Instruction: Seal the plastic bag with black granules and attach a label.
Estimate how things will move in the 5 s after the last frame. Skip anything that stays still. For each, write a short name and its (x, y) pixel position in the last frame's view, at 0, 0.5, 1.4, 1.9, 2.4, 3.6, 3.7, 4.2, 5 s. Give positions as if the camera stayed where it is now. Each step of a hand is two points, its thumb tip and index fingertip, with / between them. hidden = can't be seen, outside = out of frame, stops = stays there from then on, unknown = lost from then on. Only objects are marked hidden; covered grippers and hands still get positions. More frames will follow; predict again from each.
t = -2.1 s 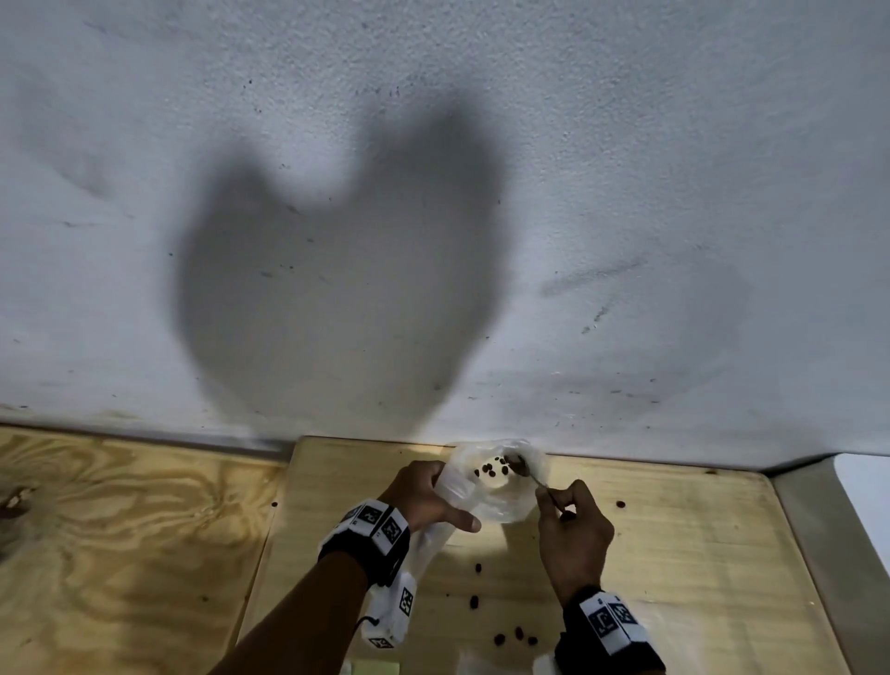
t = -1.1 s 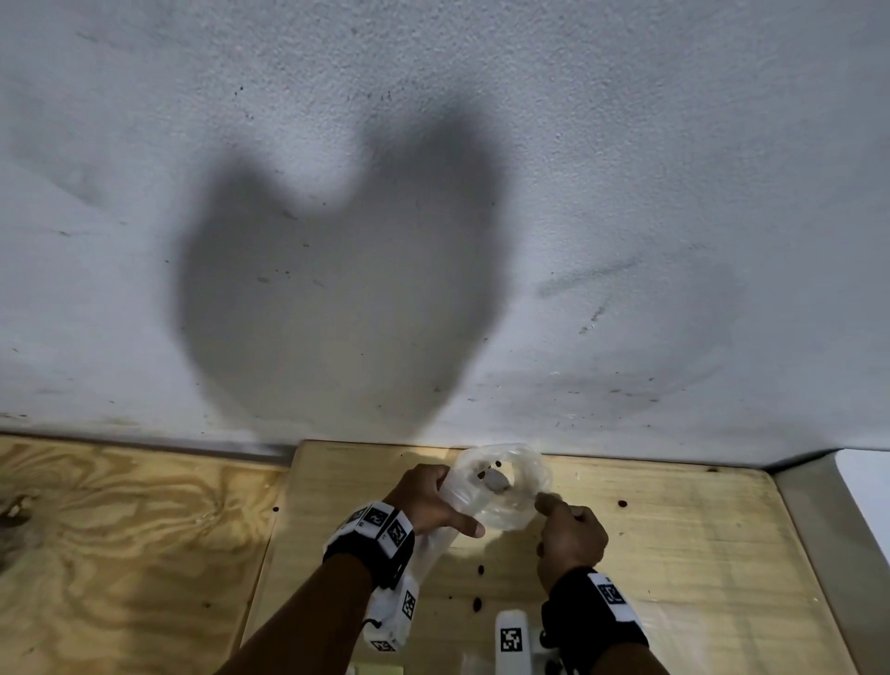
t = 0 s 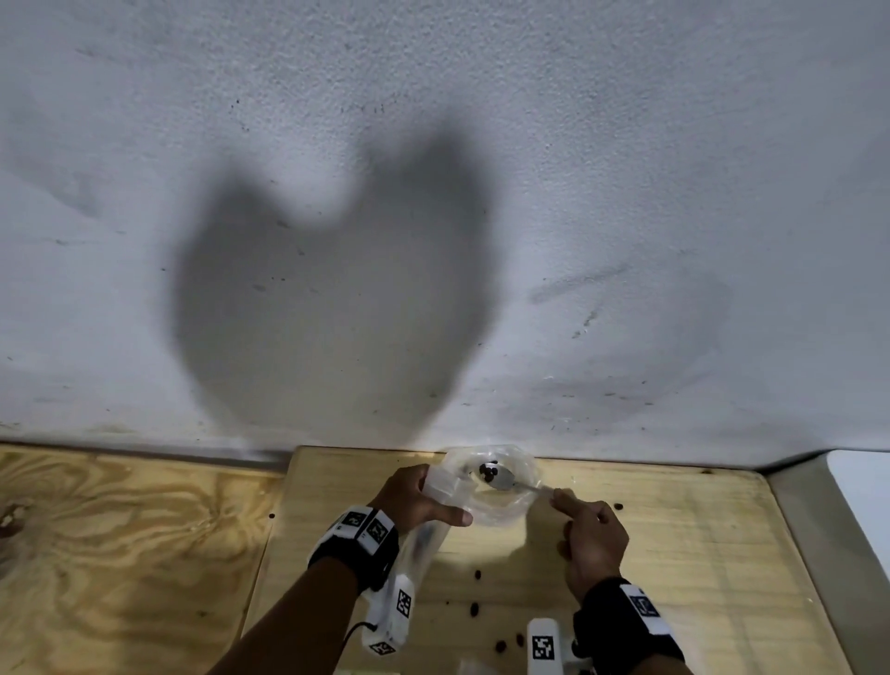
metal spoon: (526, 486) (537, 477) (532, 507) hidden hidden (528, 510) stops
round translucent plastic container: (494, 483) (497, 486) (491, 502) stops
clear zip bag with black granules: (424, 540) (432, 551) (409, 580) (431, 586) (461, 585) outside outside outside outside
left hand: (471, 523)/(451, 489) (483, 540)/(455, 474) (462, 565)/(431, 500) (493, 608)/(480, 485) (429, 509)/(419, 531) outside outside outside outside
right hand: (553, 500)/(579, 517) (574, 481)/(596, 495) (553, 508)/(562, 514) (498, 519)/(483, 569) (488, 524)/(507, 495) outside outside outside outside

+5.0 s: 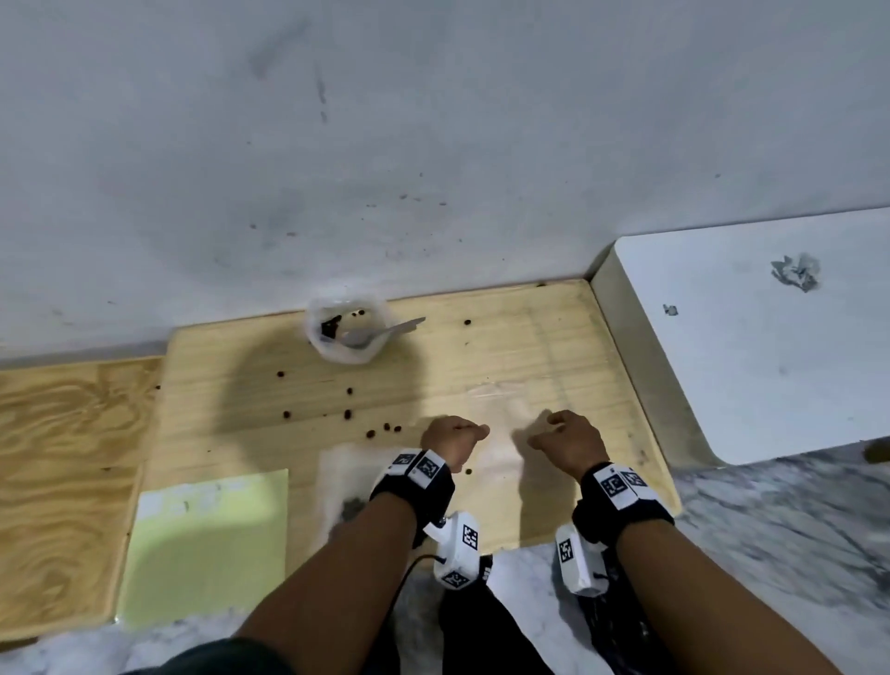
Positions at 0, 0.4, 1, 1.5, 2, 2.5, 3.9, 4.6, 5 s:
metal spoon: (382, 331) (382, 331) (382, 331) hidden hidden hidden (381, 328) (384, 302) (368, 314)
clear zip bag for black granules: (503, 434) (506, 430) (478, 402) (332, 345) (270, 342) (294, 344) (290, 361) (294, 350) (299, 358)
left hand: (488, 426)/(482, 434) (494, 412)/(486, 416) (454, 381)/(476, 380) (346, 326)/(334, 334) (255, 328)/(256, 340) (296, 298)/(272, 339) (314, 357)/(307, 319) (322, 336)/(317, 324) (328, 349)/(318, 320)
right hand: (530, 439)/(548, 419) (519, 430)/(530, 434) (505, 363)/(497, 345) (349, 351)/(353, 333) (264, 335)/(263, 330) (317, 322)/(292, 325) (394, 318)/(419, 312) (391, 302)/(395, 304) (383, 318)/(391, 324)

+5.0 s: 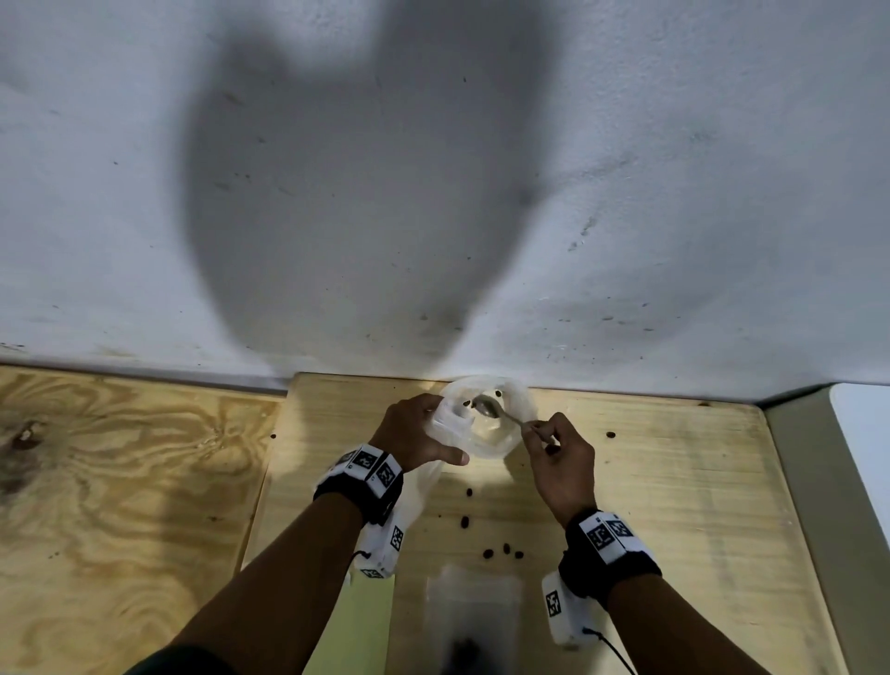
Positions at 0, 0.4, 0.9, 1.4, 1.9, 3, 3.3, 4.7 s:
metal spoon: (510, 416) (501, 439) (493, 426) (527, 419) (496, 422) (490, 416) (500, 421) (510, 441)
clear zip bag for black granules: (431, 459) (448, 461) (436, 466) (418, 452) (426, 457) (419, 455) (414, 450) (430, 455)
left hand: (471, 464)/(453, 412) (485, 467)/(458, 408) (474, 453)/(457, 419) (451, 449)/(447, 406) (468, 457)/(454, 395) (456, 459)/(446, 396) (451, 449)/(437, 389) (469, 449)/(446, 394)
right hand: (530, 428)/(543, 446) (506, 443)/(522, 460) (508, 437)/(530, 445) (557, 431)/(572, 442) (493, 429)/(506, 443) (493, 435)/(487, 430) (515, 441)/(509, 434) (529, 457)/(526, 454)

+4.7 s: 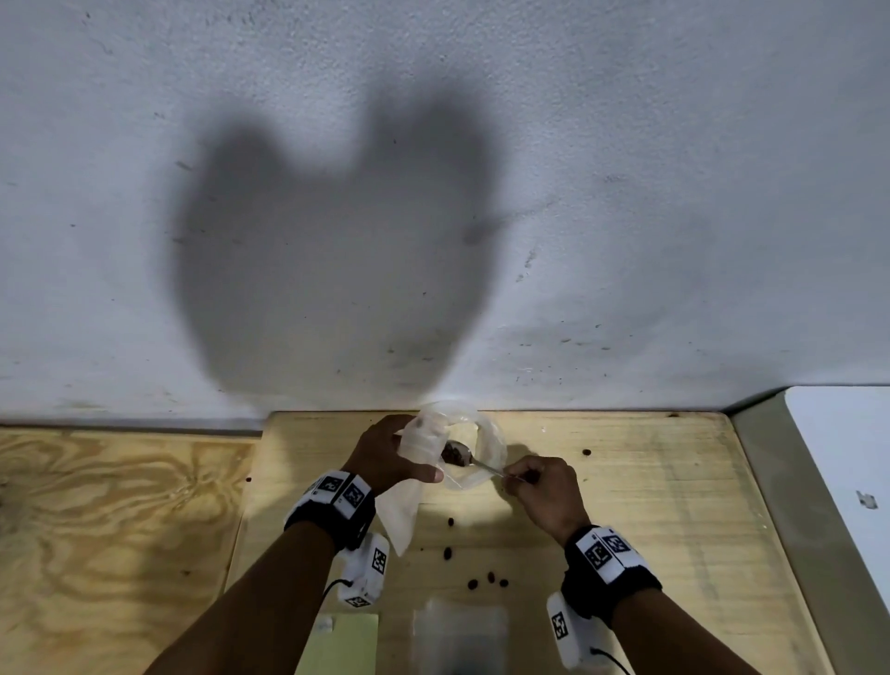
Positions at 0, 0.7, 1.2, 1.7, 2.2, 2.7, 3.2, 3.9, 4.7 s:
metal spoon: (485, 466) (505, 451) (495, 435) (476, 421) (514, 435) (483, 451) (478, 452) (486, 427) (484, 443)
right hand: (506, 482)/(502, 478) (544, 466)/(534, 459) (534, 447)/(528, 440) (499, 425)/(497, 424) (536, 436)/(538, 444) (501, 457)/(503, 466) (506, 458)/(499, 463) (516, 423)/(521, 436) (501, 457)/(500, 462)

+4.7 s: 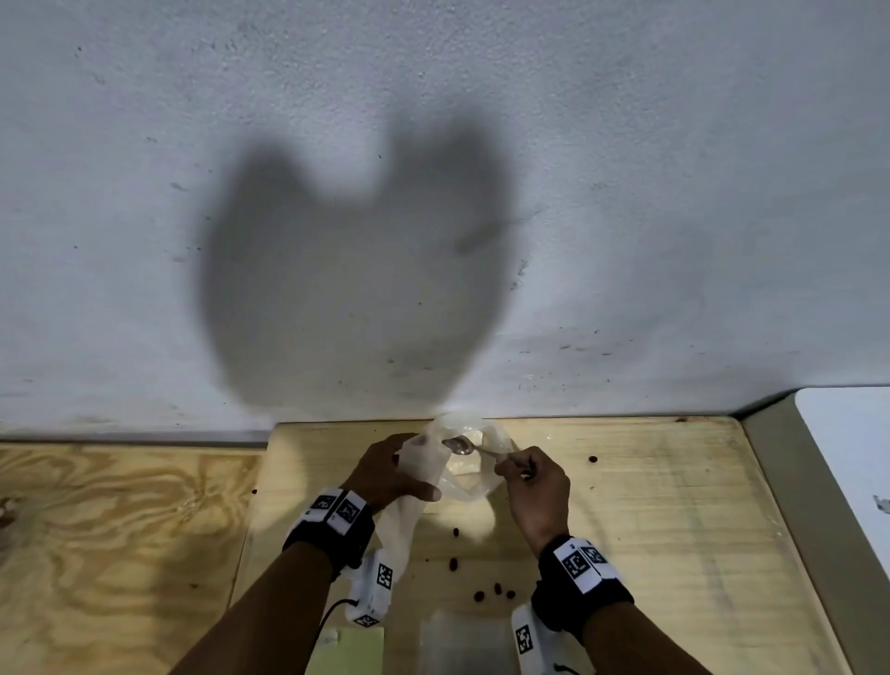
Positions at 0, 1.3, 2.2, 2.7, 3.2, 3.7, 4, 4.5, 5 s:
metal spoon: (487, 451) (492, 465) (475, 485) (474, 474) (493, 470) (517, 443) (484, 442) (517, 419) (506, 445)
clear zip bag for black granules: (407, 507) (410, 523) (435, 498) (435, 501) (404, 510) (408, 508) (411, 510) (409, 517) (360, 562)
left hand: (440, 500)/(426, 446) (446, 515)/(427, 448) (455, 531)/(441, 455) (455, 533)/(446, 455) (438, 500)/(425, 436) (440, 498)/(425, 440) (450, 500)/(429, 438) (449, 508)/(426, 437) (400, 560)/(377, 475)
right hand: (504, 465)/(503, 470) (515, 470)/(509, 481) (483, 494)/(480, 507) (493, 484)/(489, 495) (516, 480)/(516, 498) (551, 452)/(560, 477) (501, 441)/(517, 454) (541, 413)/(534, 422) (530, 474)/(533, 503)

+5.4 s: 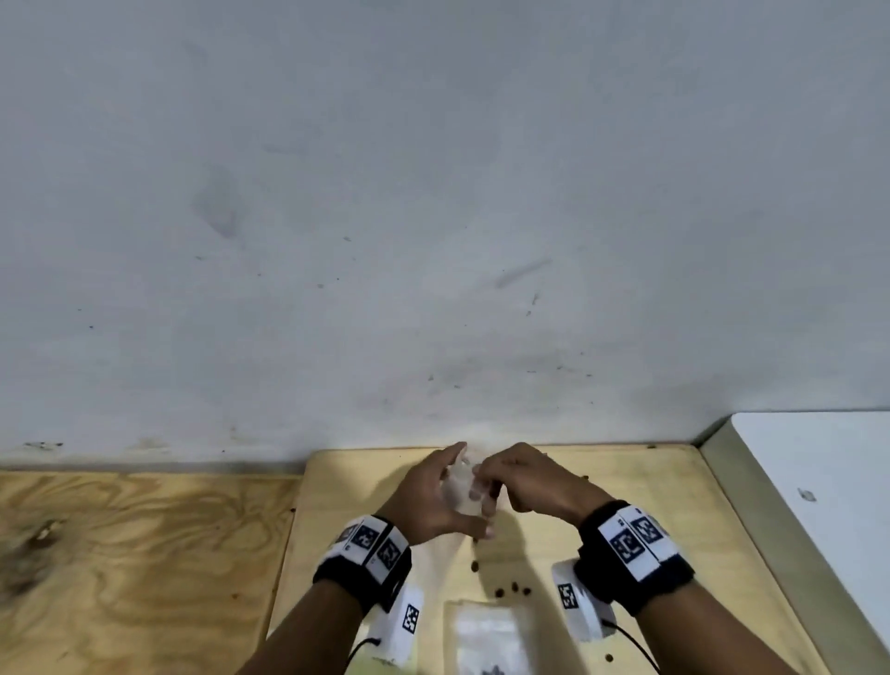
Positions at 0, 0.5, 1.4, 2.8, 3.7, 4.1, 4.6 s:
clear zip bag for black granules: (448, 522) (509, 553) (563, 634) (201, 626) (214, 607) (224, 616) (257, 630)
small white label: hidden hidden hidden outside (300, 641) (267, 584) (263, 594)
left hand: (491, 537)/(474, 457) (492, 482)/(483, 501) (530, 544)/(541, 557) (176, 633)/(186, 596) (199, 607)/(213, 568) (214, 602)/(225, 570) (250, 619)/(260, 567)
right hand: (476, 471)/(476, 500) (525, 486)/(539, 461) (597, 555)/(624, 571) outside (311, 634)/(317, 639) (279, 586)/(278, 602) (274, 585)/(281, 601)

